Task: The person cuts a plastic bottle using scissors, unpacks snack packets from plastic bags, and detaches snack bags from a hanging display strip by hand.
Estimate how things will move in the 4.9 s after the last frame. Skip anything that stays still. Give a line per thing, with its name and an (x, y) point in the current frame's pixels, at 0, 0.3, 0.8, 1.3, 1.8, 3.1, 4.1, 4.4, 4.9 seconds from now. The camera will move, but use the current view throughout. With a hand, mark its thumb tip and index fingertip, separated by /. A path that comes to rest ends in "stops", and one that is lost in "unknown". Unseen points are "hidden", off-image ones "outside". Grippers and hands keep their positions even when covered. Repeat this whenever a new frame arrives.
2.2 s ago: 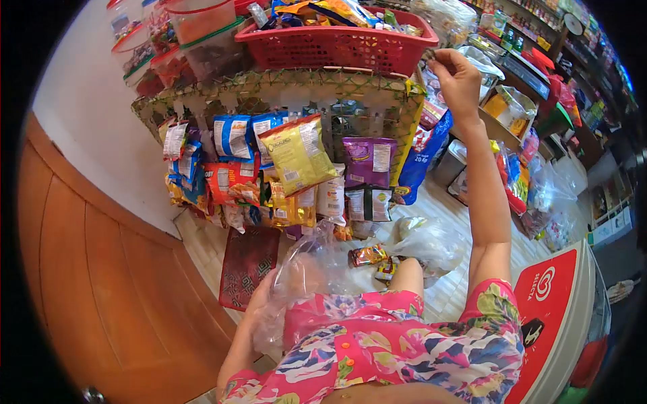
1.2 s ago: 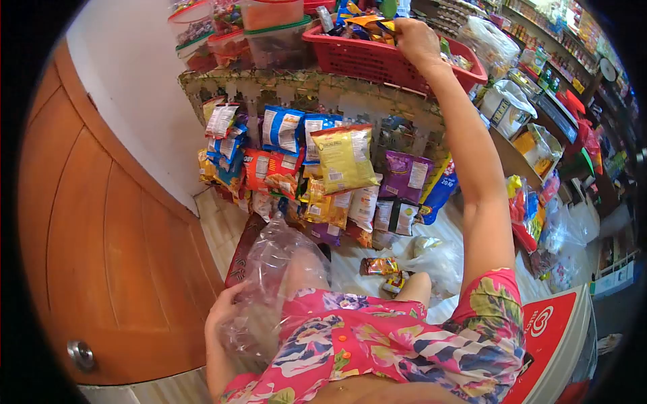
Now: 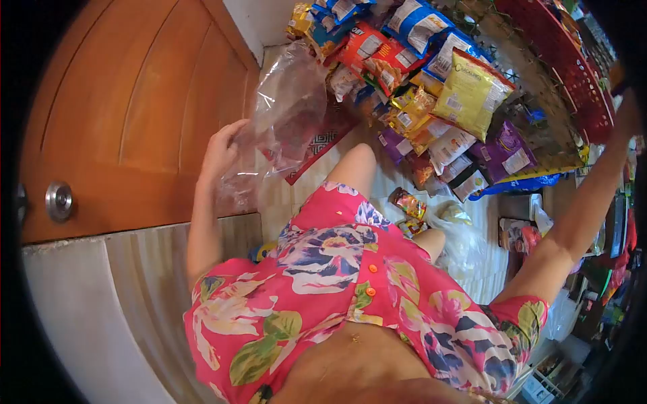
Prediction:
clear empty plastic bag: (278, 121) (277, 136) (386, 195) (508, 240) hidden hidden hidden hidden hidden
blue and yellow snack packet: hidden hidden (605, 224) (556, 277) (546, 212) (401, 20) (261, 49) (255, 47) (303, 120)
blue and white snack packet: hidden hidden hidden hidden hidden hidden hidden outside (371, 79)
small metal tool: hidden hidden hidden hidden (564, 259) hidden hidden hidden (455, 155)
left hand: (233, 146)/(246, 123) (248, 148)/(259, 129) (375, 190)/(388, 191) (514, 230)/(519, 227) (516, 172)/(524, 193) (395, 39)/(390, 17) (305, 58)/(311, 53) (319, 50)/(342, 57) (371, 118)/(389, 117)

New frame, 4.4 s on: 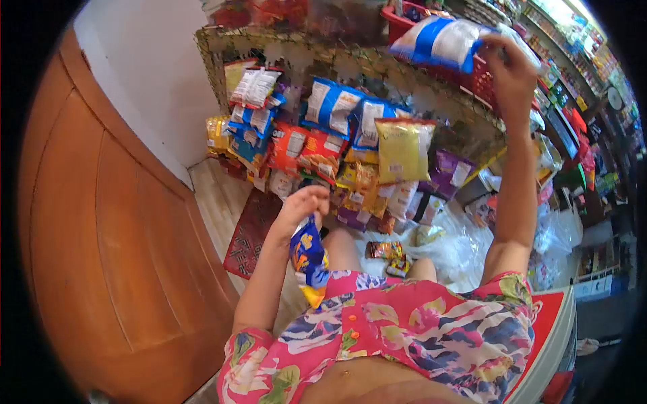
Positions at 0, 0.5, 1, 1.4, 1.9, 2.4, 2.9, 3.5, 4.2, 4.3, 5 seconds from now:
blue and yellow snack packet: (309, 261) (365, 288) (361, 294) (380, 283) (391, 296) stops
blue and white snack packet: (440, 43) (401, 235) (396, 261) (420, 261) (416, 282) (405, 304) stops
purple snack packet: (450, 174) (450, 174) (450, 174) (450, 174) (450, 174) (450, 174) (447, 179) (463, 187) (437, 247) (423, 258) (410, 279)
small metal tool: hidden (447, 232) hidden hidden hidden hidden (441, 257) (451, 221) hidden hidden hidden
left hand: (312, 199)/(328, 191) (379, 238)/(385, 224) (384, 261)/(387, 253) (406, 253)/(403, 248) (413, 246)/(415, 250) (418, 236)/(423, 227) (444, 159)/(441, 151) (461, 166)/(461, 161) (431, 238)/(432, 233) (426, 239)/(426, 235) (411, 262)/(415, 256)
right hand: (485, 51)/(483, 39) (436, 239)/(438, 215) (422, 242)/(417, 238) (440, 254)/(437, 253) (435, 278)/(433, 280) (433, 259)/(430, 255) (439, 257)/(439, 251) (449, 229)/(446, 229) (441, 223)/(438, 223) (437, 227)/(434, 227) (431, 200)/(434, 194)

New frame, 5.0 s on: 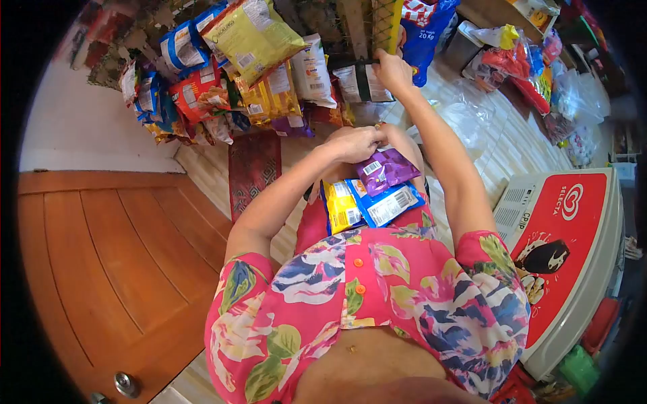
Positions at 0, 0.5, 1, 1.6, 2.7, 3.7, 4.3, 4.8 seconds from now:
dark green and white snack packet: (362, 83) (367, 69) (372, 92) (385, 98) (381, 105) (384, 109) (387, 112) (379, 109)
white plastic display strip: (355, 30) (355, 30) (355, 30) (355, 30) (355, 30) (355, 18) (359, 35) (380, 29)
left hand: (376, 148)/(381, 138) (375, 142)/(376, 132) (365, 109)/(369, 101) (357, 82)/(351, 66) (363, 94)/(358, 93) (362, 95)/(359, 90) (364, 98)/(358, 98) (362, 101)/(362, 99)
right hand: (376, 65)/(377, 57) (387, 51)/(390, 48) (391, 106)/(394, 104) (409, 96)/(413, 95) unknown

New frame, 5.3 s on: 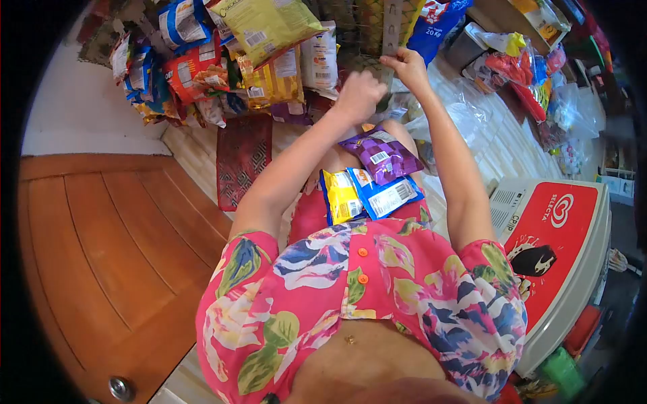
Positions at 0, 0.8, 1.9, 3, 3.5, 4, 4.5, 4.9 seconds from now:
dark green and white snack packet: (382, 96) (370, 97) (375, 107) (382, 120) stops
white plastic display strip: (391, 25) (366, 47) (368, 59) (376, 67) (371, 65) stops
left hand: (377, 97)/(377, 95) (364, 115)/(366, 114) (364, 119)/(368, 118) (377, 119)/(381, 117) (375, 116)/(375, 112) (374, 105)/(371, 104) stops
right hand: (382, 59)/(387, 58) (381, 96)/(378, 90) (380, 98)/(383, 95) (392, 111)/(388, 101) (385, 105)/(381, 100) stops

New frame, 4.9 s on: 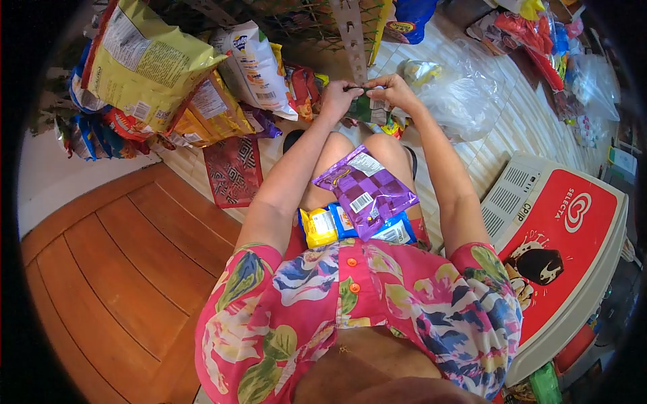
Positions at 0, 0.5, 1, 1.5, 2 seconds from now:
dark green and white snack packet: (368, 108) (374, 110) (382, 113) (376, 100) (378, 106)
white plastic display strip: (351, 38) (358, 40) (391, 38) (398, 24) (394, 34)
left hand: (363, 92)/(357, 91) (361, 116)/(359, 110) (366, 132)/(365, 126) (375, 137)/(373, 129) (364, 104)/(367, 97)
right hand: (369, 93)/(365, 89) (376, 93)/(373, 87) (390, 94)/(392, 88) (382, 87)/(383, 83) (388, 86)/(388, 82)

